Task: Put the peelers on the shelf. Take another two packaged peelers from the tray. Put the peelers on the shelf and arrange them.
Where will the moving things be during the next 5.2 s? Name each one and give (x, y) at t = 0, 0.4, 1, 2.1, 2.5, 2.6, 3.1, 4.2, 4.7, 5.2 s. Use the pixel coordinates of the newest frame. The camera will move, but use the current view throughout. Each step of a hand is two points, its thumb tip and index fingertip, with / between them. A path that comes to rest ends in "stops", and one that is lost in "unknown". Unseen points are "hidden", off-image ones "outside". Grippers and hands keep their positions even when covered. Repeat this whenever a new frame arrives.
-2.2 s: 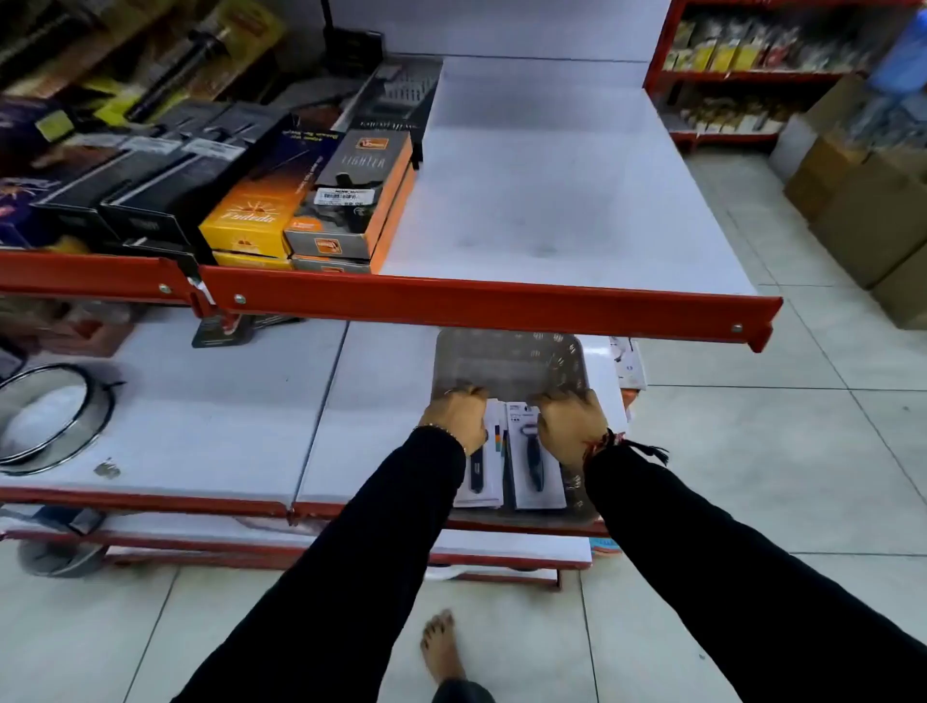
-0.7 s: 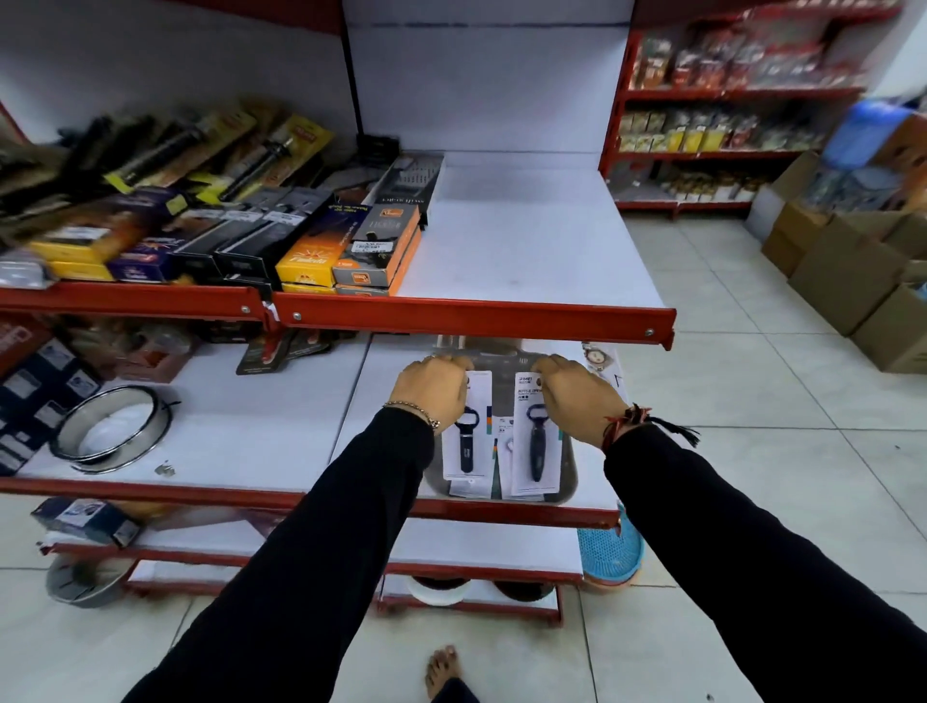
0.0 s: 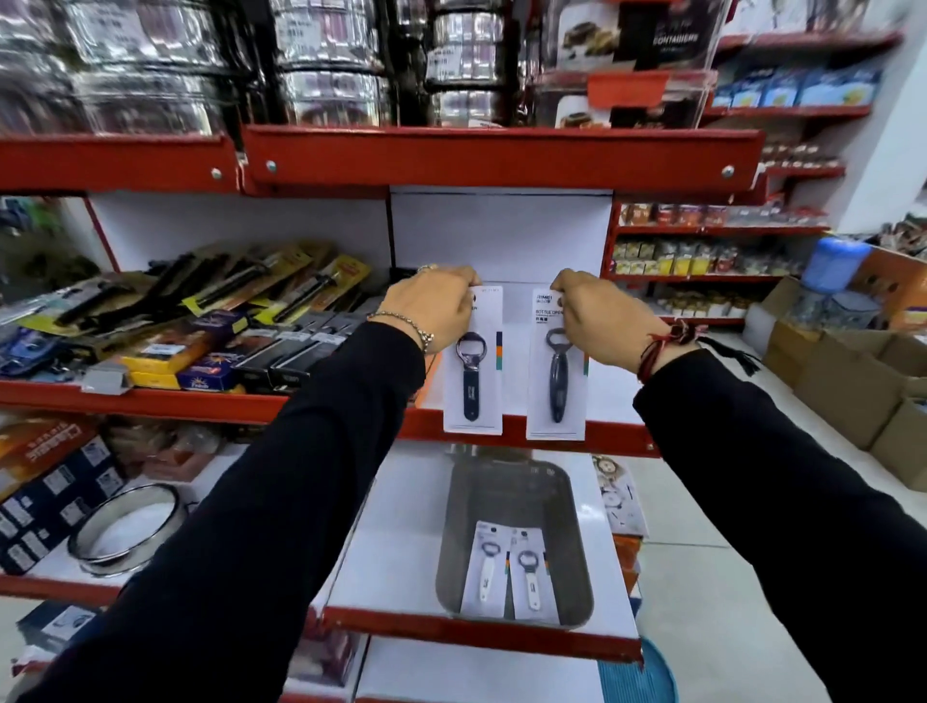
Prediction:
packaged peeler with flat black handle: (472, 362) (458, 350) (466, 390) stops
packaged peeler with rounded black handle: (558, 365) (523, 355) (520, 392) stops
packaged peeler with white handle: (488, 570) (488, 570) (488, 570) (488, 570) (488, 570) (488, 570) (490, 579) (495, 539) (535, 427) (569, 346)
packaged peeler with white handle: (532, 575) (532, 575) (532, 575) (532, 575) (532, 575) (532, 575) (533, 578) (557, 550) (624, 429) (630, 352)
left hand: (460, 291)/(470, 283) (453, 297)/(460, 290) (463, 339)/(466, 343) (498, 465)/(499, 466) (476, 529)/(488, 512) (485, 538)/(489, 514) (488, 543)/(493, 526) (494, 509)/(492, 477) (529, 377)/(531, 344) (562, 311)/(562, 296)
right hand: (570, 301)/(558, 289) (524, 320)/(525, 301) (524, 349)/(514, 341) (544, 487)/(540, 479) (543, 533)/(534, 514) (538, 539)/(529, 518) (530, 536)/(529, 522) (564, 499)/(550, 484) (641, 361)/(621, 353) (637, 299)/(619, 297)

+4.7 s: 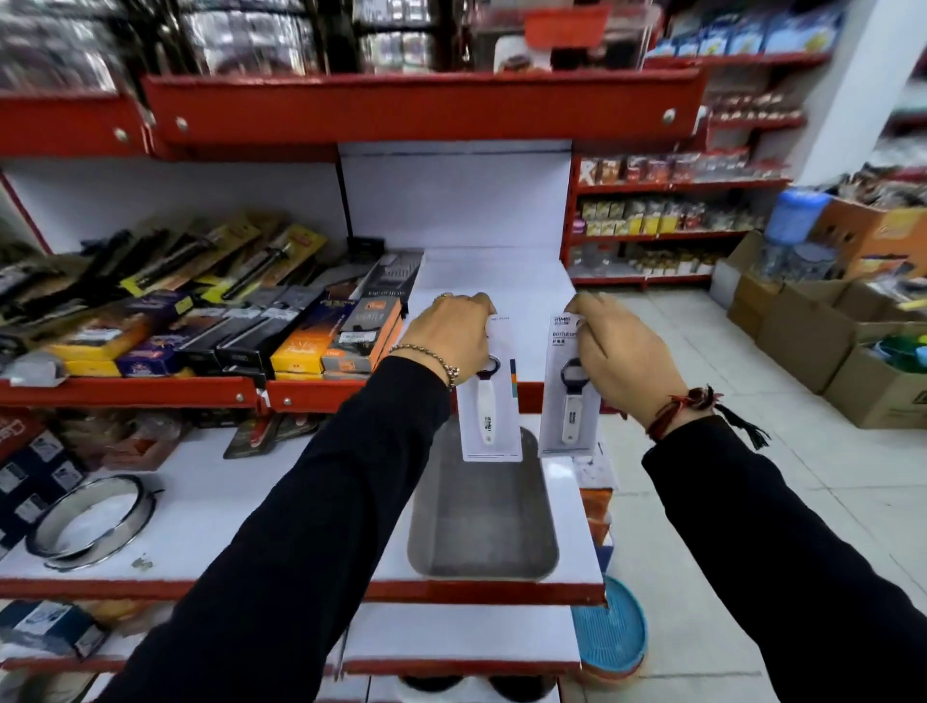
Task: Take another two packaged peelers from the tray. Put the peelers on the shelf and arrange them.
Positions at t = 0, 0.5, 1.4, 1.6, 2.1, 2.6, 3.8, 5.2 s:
packaged peeler with white handle: (488, 391) (525, 309) (523, 359) (523, 360) hidden hidden hidden (516, 358)
packaged peeler with white handle: (572, 387) (584, 311) (575, 361) (576, 360) hidden hidden hidden (566, 358)
left hand: (481, 341)/(483, 308) (517, 273)/(517, 258) (508, 319)/(518, 317) (490, 316)/(503, 312) (415, 375)/(425, 344) (423, 371)/(429, 342) (428, 369)/(420, 345) (522, 380)/(519, 345)
right hand: (589, 318)/(571, 312) (590, 257)/(574, 256) (571, 315)/(559, 311) (560, 310)/(548, 307) (473, 368)/(471, 344) (462, 370)/(459, 345) (465, 373)/(462, 343) (554, 368)/(547, 347)

